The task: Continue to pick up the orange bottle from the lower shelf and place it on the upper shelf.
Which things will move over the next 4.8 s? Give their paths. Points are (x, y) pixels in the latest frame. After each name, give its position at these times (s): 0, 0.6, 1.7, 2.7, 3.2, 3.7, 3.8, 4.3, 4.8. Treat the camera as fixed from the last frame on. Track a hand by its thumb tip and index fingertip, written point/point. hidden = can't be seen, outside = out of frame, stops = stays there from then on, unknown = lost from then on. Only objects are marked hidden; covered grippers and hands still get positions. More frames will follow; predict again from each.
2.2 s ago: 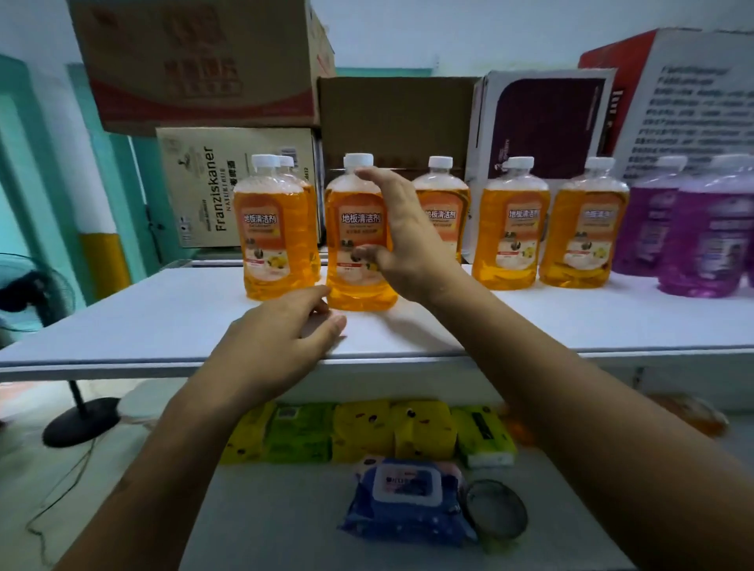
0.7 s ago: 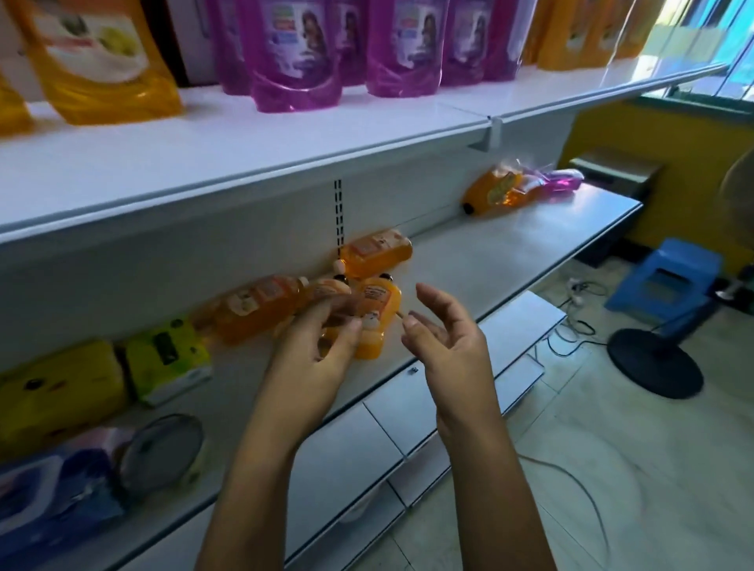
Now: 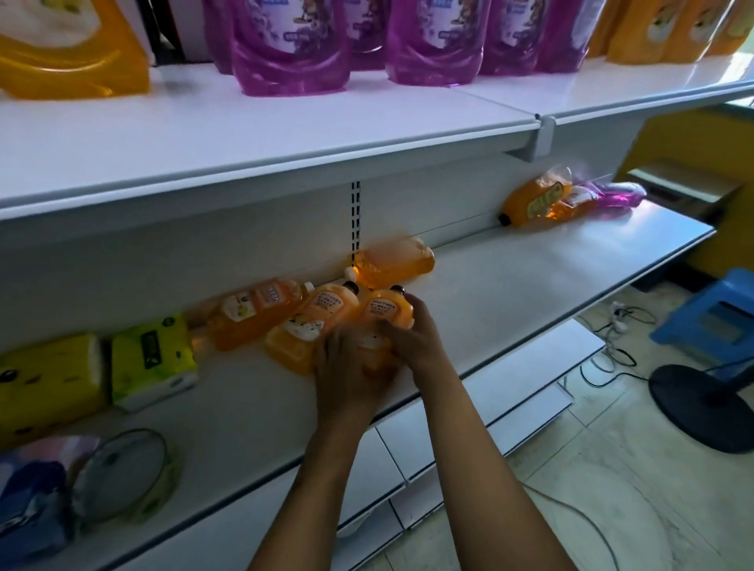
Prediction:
orange bottle with black cap: (381, 327) (394, 349) outside outside outside outside (748, 4) (715, 2) outside
left hand: (402, 362)/(353, 322) (420, 397)/(365, 331) outside outside unknown
right hand: (369, 309)/(390, 295) (397, 343)/(424, 297) outside outside outside outside outside (748, 9)/outside outside

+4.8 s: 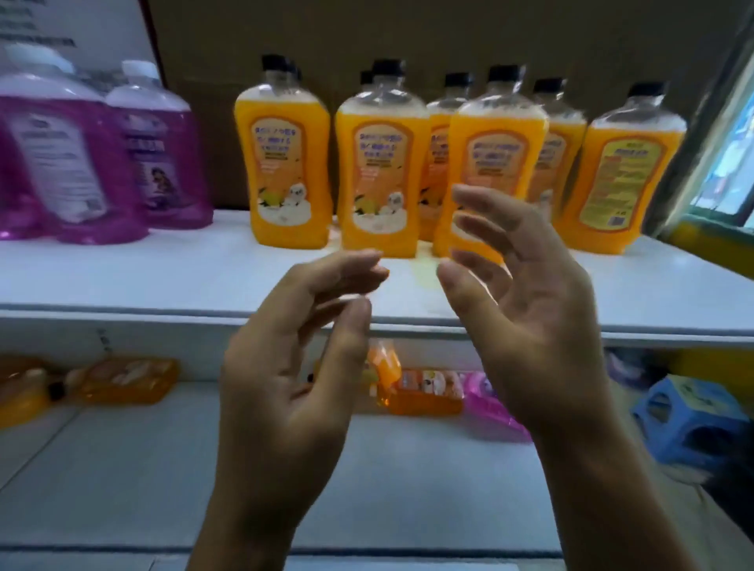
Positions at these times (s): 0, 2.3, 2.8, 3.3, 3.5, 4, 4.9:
orange bottle with white cap: (124, 380) (201, 440) (338, 548) outside outside outside outside
right hand: (437, 264)/(456, 193) (182, 455)/(214, 394) outside/(365, 437) outside outside unknown

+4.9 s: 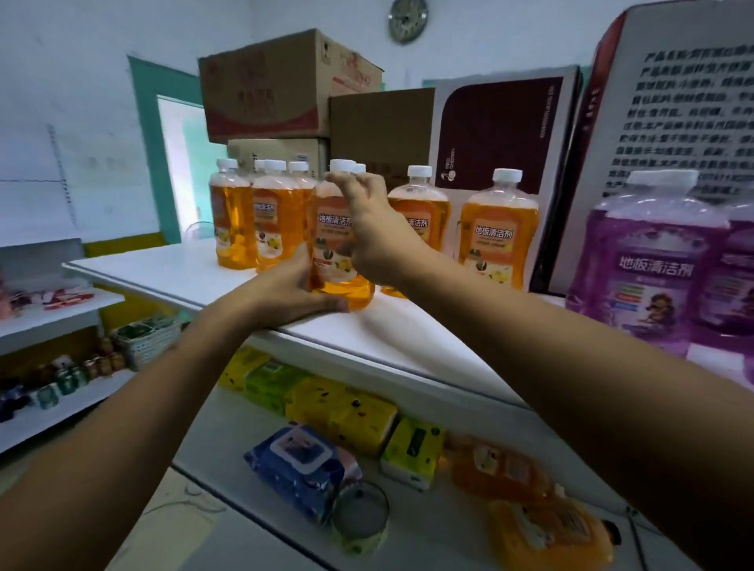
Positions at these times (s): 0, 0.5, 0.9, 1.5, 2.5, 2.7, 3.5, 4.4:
orange bottle with white cap: (343, 239) (328, 232) (325, 230) (325, 230) hidden hidden hidden hidden
orange bottle with black cap: (551, 536) (551, 536) (551, 536) (551, 536) (558, 535) (568, 550) outside hidden
left hand: (356, 300)/(334, 238) (334, 285)/(321, 272) (328, 286)/(313, 263) (372, 495)/(381, 451) outside/(533, 497) outside/(540, 499) unknown
right hand: (351, 251)/(328, 172) (340, 252)/(322, 171) (338, 281)/(324, 204) outside (548, 536)/(572, 533) (564, 543)/(594, 525) unknown

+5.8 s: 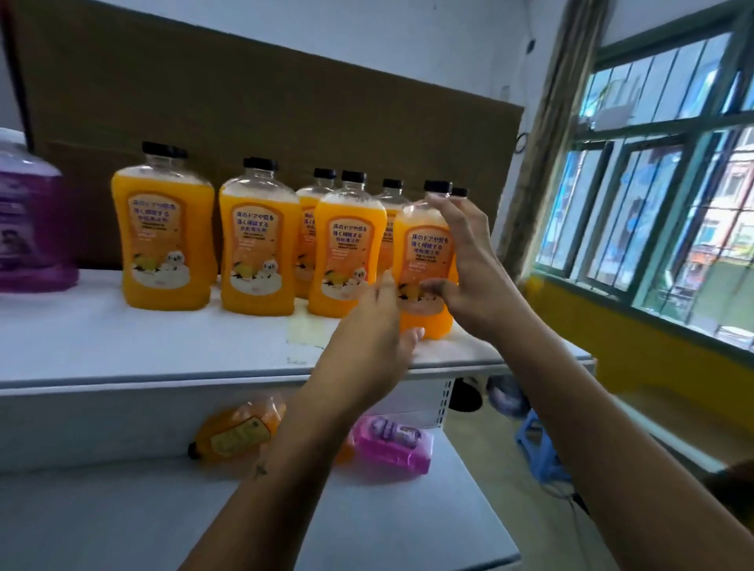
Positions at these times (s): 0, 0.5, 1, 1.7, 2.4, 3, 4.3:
orange bottle with black cap: (425, 265) (404, 253) (394, 252) stops
orange bottle with black cap and yellow label: (238, 432) (238, 432) (238, 432) (238, 432) (238, 432) (236, 428) (480, 511)
left hand: (426, 324)/(395, 259) (397, 312)/(412, 298) (417, 316)/(413, 283) (233, 565)/(238, 524) (232, 474)/(228, 461) (214, 437)/(207, 427) (478, 502)/(476, 475)
right hand: (426, 283)/(427, 197) (424, 276)/(420, 197) (449, 294)/(466, 228) (329, 548)/(324, 504) (271, 473)/(262, 445) (266, 440)/(252, 399) outside/(514, 528)

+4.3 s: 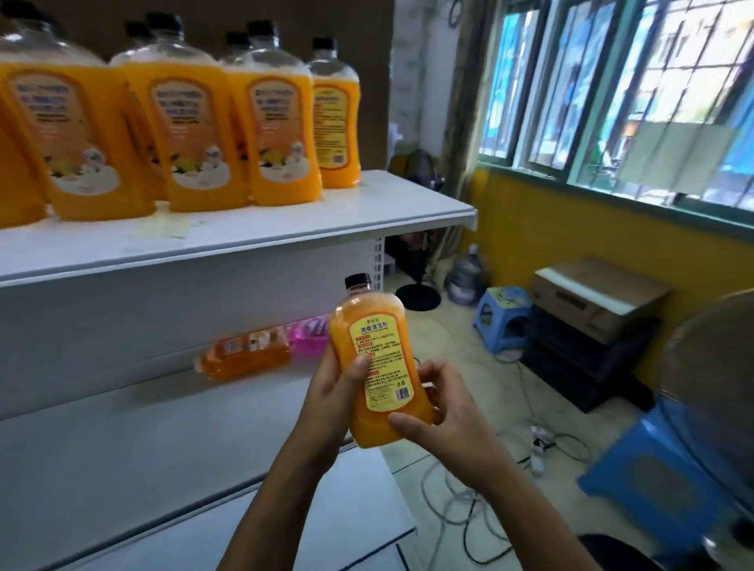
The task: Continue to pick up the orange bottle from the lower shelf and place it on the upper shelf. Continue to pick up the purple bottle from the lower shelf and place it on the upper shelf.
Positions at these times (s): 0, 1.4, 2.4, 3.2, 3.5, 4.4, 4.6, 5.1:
orange bottle with black cap and yellow label: (379, 365) (401, 147) (360, 134) stops
purple bottle with white cap: (310, 334) (310, 334) (310, 334) (310, 334) (332, 335) (345, 378) (342, 387) (115, 440)
left hand: (365, 354)/(370, 335) (367, 153)/(365, 82) (333, 204)/(333, 212) (328, 347)/(316, 339) (319, 325)/(312, 342) (349, 377)/(327, 368) (347, 395)/(321, 373) (113, 457)/(53, 420)
right hand: (389, 419)/(407, 371) (389, 196)/(444, 35) (377, 179)/(408, 108) (343, 352)/(362, 315) (350, 351)/(357, 320) (393, 396)/(363, 377) (356, 391)/(356, 358) (92, 462)/(102, 357)

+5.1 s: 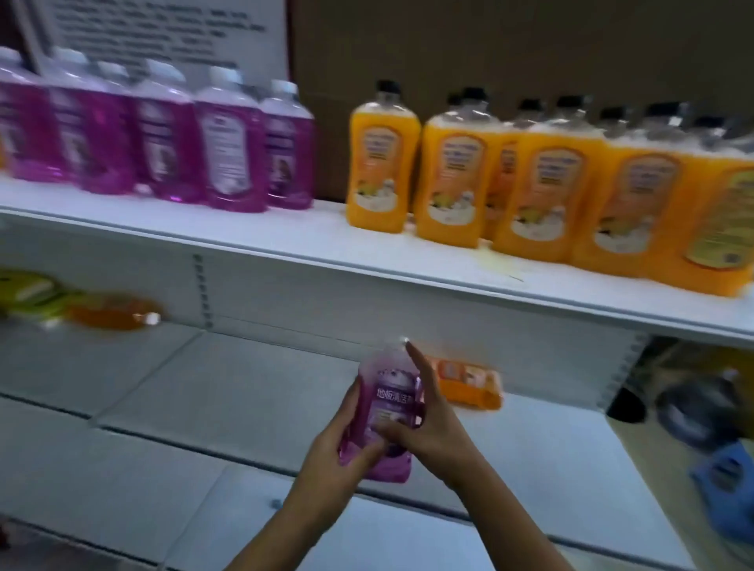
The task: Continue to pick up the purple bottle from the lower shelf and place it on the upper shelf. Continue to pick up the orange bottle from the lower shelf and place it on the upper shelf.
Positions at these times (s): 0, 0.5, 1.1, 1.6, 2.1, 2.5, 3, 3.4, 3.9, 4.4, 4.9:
purple bottle with white cap: (385, 412) outside outside (254, 157) (295, 156) (300, 176) stops
orange bottle with white cap: (463, 384) (463, 384) (463, 384) (463, 384) (463, 384) (463, 384) (463, 384) (463, 384) (447, 380) (448, 391) (403, 373)
left hand: (394, 429)/(366, 377) (1, 375)/outside outside (209, 227)/(217, 231) (208, 220)/(205, 237) (200, 200)/(226, 191) (384, 327)/(406, 324) (440, 387)/(447, 370) (411, 387)/(438, 354) (422, 389)/(443, 359) (385, 414)/(387, 357)
right hand: (372, 422)/(402, 345) (6, 341)/(20, 240) outside (261, 178)/(259, 79) (292, 170)/(280, 87) (279, 152)/(290, 70) (472, 324)/(486, 265) (494, 415)/(502, 377) (479, 410)/(464, 369) (459, 406)/(463, 371) (393, 371)/(397, 366)

